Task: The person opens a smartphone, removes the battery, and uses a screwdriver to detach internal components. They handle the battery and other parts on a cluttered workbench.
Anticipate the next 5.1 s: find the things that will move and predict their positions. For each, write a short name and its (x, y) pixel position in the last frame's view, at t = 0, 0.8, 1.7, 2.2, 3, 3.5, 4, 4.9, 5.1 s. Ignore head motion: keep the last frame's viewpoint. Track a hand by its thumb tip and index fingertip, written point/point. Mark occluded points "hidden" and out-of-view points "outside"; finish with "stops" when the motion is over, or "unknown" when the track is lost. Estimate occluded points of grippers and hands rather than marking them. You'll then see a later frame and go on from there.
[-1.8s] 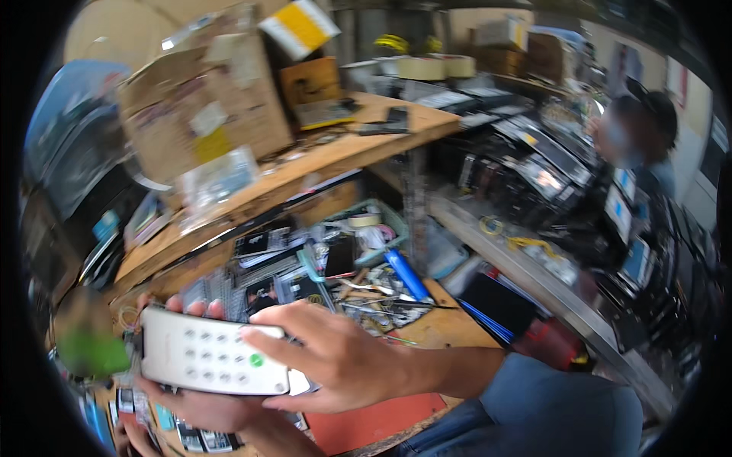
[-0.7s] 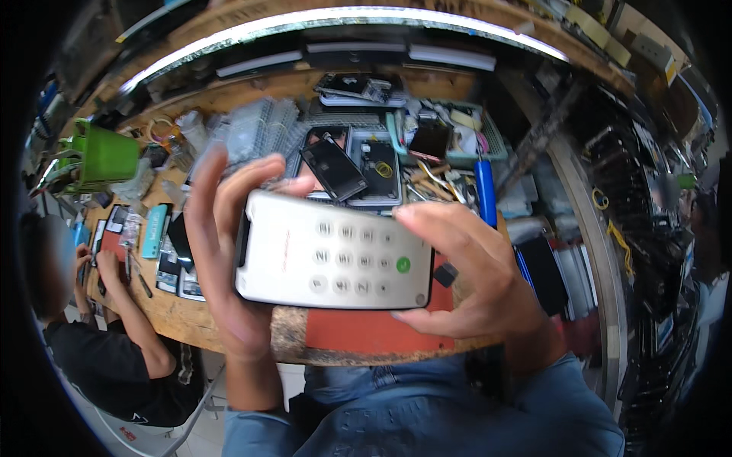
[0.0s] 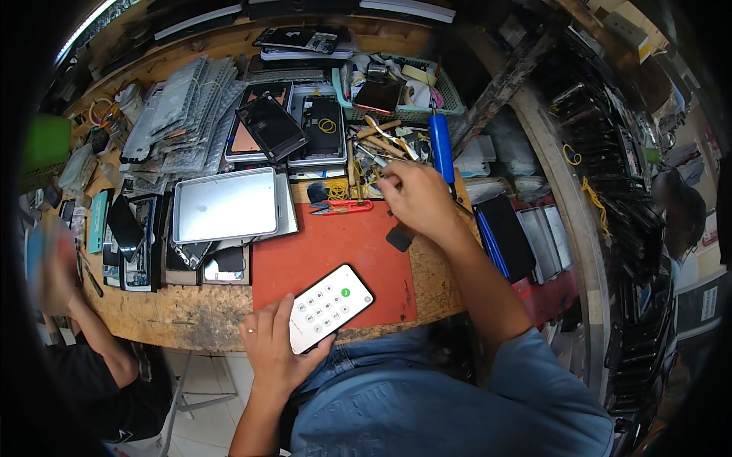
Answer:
smartphone: (327, 308) (324, 302) (314, 304) (311, 296) (319, 287) stops
black phone battery: hidden hidden (327, 313) (322, 308) (337, 295) (339, 297) stops
brass screwdriver: hidden (439, 190) (387, 285) (407, 245) hidden hidden hidden hidden (354, 277)
left hand: (321, 340)/(285, 296) (305, 333)/(275, 286) (258, 314)/(250, 293) (273, 311)/(269, 280) (325, 304)/(326, 295) (334, 304)/(335, 298) (330, 299)/(329, 292) (331, 294)/(327, 297) (334, 294)/(331, 298)
right hand: (376, 192)/(382, 183) (456, 201)/(457, 186) (388, 291)/(381, 291) (397, 268)/(404, 260) (360, 296)/(362, 291) (377, 288)/(367, 280) (357, 269)/(370, 263) (370, 276)/(363, 267) (364, 275)/(369, 266)

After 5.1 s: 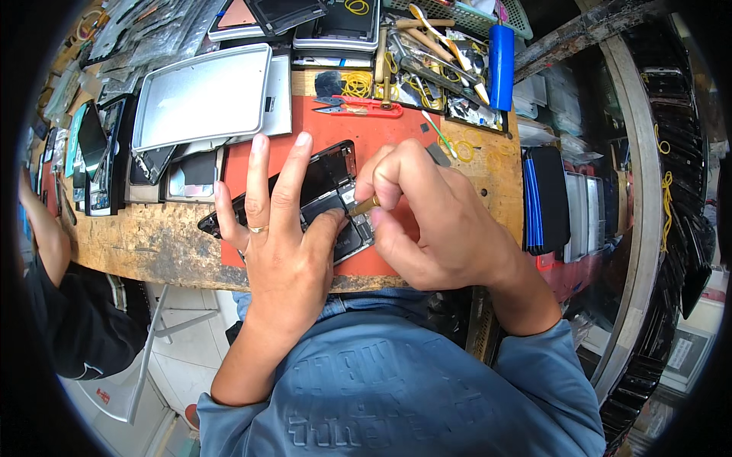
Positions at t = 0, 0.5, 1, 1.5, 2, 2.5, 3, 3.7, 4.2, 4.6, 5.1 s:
smartphone: (316, 206) (320, 204) (319, 203) (320, 204) (320, 204) (319, 205) (315, 210) (299, 223) (302, 203) (304, 201) (304, 221)
black phone battery: (341, 232) (346, 229) (347, 235) (349, 234) (349, 235) (347, 235) (335, 219) (315, 244) stops
brass screwdriver: (364, 207) (373, 197) (379, 195) (385, 193) (381, 209) (383, 209) (423, 190) (402, 229) (407, 235) stops
small metal bracket: hidden hidden hidden hidden hidden hidden hidden (352, 195) (303, 163) (261, 135) (211, 102)
left hand: (332, 222)/(326, 227) (327, 224)/(328, 225) (335, 219)/(333, 219) (340, 218)/(341, 218) (332, 218)/(336, 216) (340, 222)/(337, 225) (340, 230)/(345, 224) (136, 108)/(138, 92) (344, 231)/(341, 221) (327, 235)/(328, 239) (162, 86)/(158, 86)
right hand: (379, 205)/(390, 195) (382, 191)/(393, 180) (387, 201)/(382, 190) (399, 188)/(417, 183) (387, 199)/(398, 197) (402, 210)/(400, 197) (410, 155)/(401, 149) (351, 156)/(355, 166) (349, 153)/(356, 175) (345, 156)/(343, 170) (348, 151)/(359, 176)

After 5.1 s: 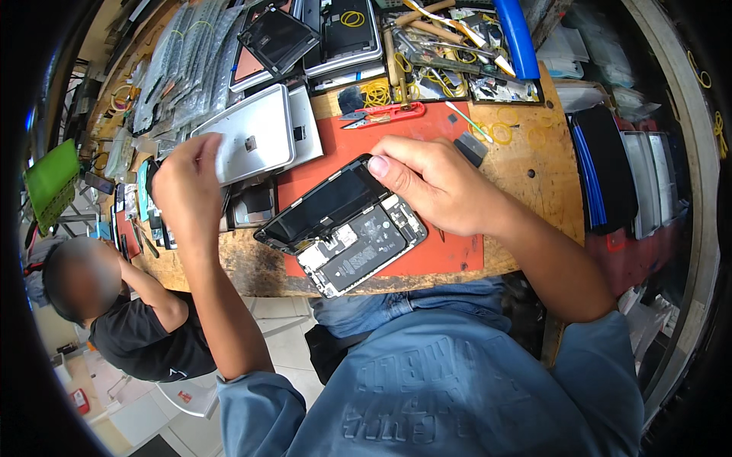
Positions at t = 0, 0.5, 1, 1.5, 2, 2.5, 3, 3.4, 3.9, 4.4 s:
smartphone: (345, 231) (352, 237) (357, 244) (358, 241) (341, 238) (348, 231) (349, 239) (359, 243) (370, 246) (364, 241)
black phone battery: (361, 250) (368, 252) (370, 257) (370, 251) (359, 249) (369, 244) (364, 251) (369, 253) (375, 258) (374, 252)
brass screwdriver: (440, 233) (474, 146) (456, 281) (471, 199) (459, 223) (445, 247) (447, 248) (461, 215) (475, 180) (475, 180)
left hand: (206, 141)/(204, 140) (294, 248)/(277, 220) (305, 268)/(282, 241) (303, 268)/(286, 241) (357, 326)/(368, 261) (330, 301)/(353, 241) (279, 278)/(252, 248) (335, 287)/(329, 258) (356, 304)/(340, 256) (330, 278)/(333, 253)
right hand: (371, 163)/(394, 181) (425, 154)/(409, 135) (417, 283)/(410, 229) (410, 205)/(406, 176) (375, 159)/(385, 195) (369, 167)/(393, 195) (370, 165)/(389, 191) (441, 162)/(452, 153) (521, 45)/(532, 57) (495, 50)/(495, 48)

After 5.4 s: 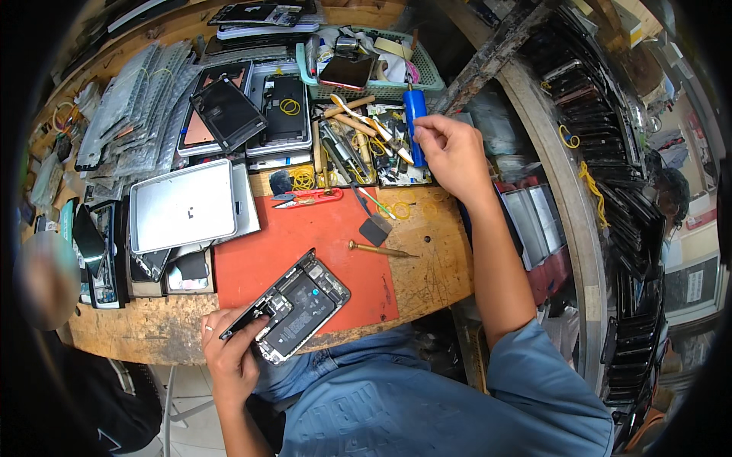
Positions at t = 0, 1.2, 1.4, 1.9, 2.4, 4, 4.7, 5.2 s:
flat metal pry tool: hidden hidden hidden hidden (388, 156) (347, 312) (345, 309) (343, 320)
white and orange toothbrush: (371, 126) (354, 122) (351, 119) (352, 129) stops
left hand: (249, 343)/(262, 321) (250, 342)/(260, 321) (249, 340)/(260, 320) (249, 340)/(260, 321) (258, 342)/(263, 321) (295, 366)/(273, 323) stops
right hand: (418, 131)/(416, 124) (389, 147)/(390, 126) (383, 141)/(383, 123) (358, 167)/(360, 162) (409, 172)/(414, 173) (352, 317)/(339, 313) (353, 316)/(337, 309) (372, 348)/(378, 342)

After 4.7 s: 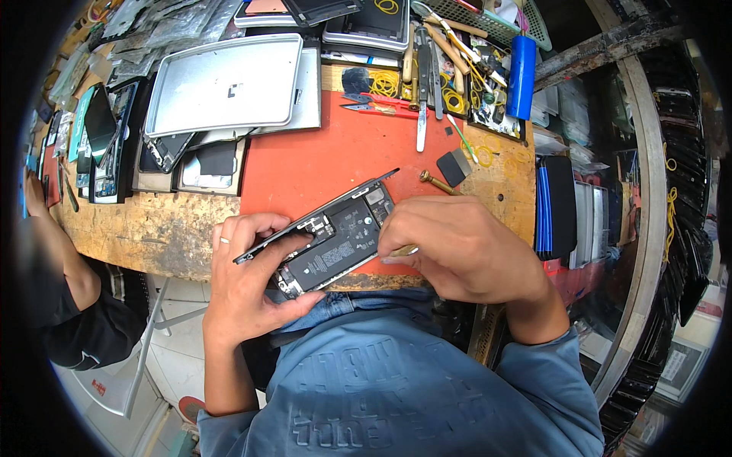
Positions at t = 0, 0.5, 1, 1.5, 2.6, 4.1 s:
flat metal pry tool: (401, 251) (390, 263) (387, 260) (387, 270) (377, 265) (363, 274)
left hand: (311, 297)/(301, 242) (310, 296)/(300, 242) (307, 296)/(297, 242) (305, 296)/(292, 244) (295, 290)/(288, 233) (292, 291)/(287, 235)
right hand: (407, 262)/(395, 249) (415, 305)/(426, 301) (410, 306)/(424, 300) (400, 300)/(408, 302) (380, 298)/(383, 294) (372, 308)/(369, 300)

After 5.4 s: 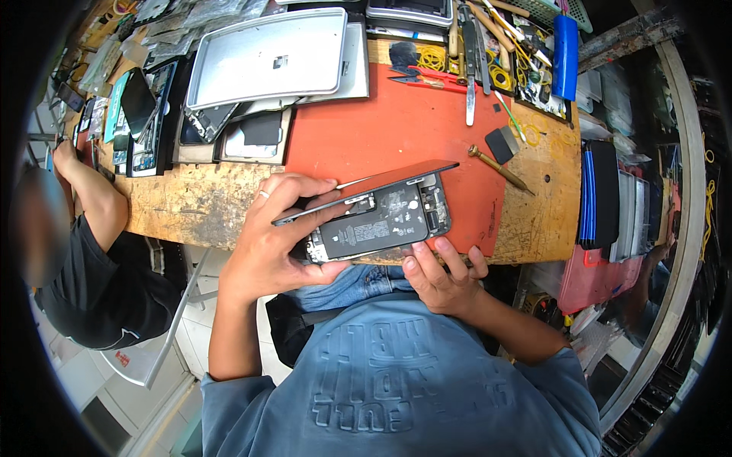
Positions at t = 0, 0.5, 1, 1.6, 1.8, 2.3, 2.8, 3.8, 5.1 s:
smartphone: (372, 215) (370, 210) (367, 206) (366, 203) (365, 203) (359, 206) (361, 207) (364, 205) (369, 212)
black phone battery: (373, 224) (375, 222) (372, 220) (372, 219) (371, 220) (365, 226) (364, 229) (355, 237) (373, 223)
flat metal pry tool: hidden (409, 254) (423, 259) (427, 252) (427, 258) (429, 271) (424, 274) (409, 290) (515, 148)
right hand: (402, 268)/(400, 257) (413, 289)/(410, 276) (433, 293)/(430, 283) (430, 283)/(429, 272) (427, 287)/(425, 278) (422, 298)/(417, 290) (417, 303)/(415, 296) (404, 310)/(402, 308) (464, 230)/(462, 204)

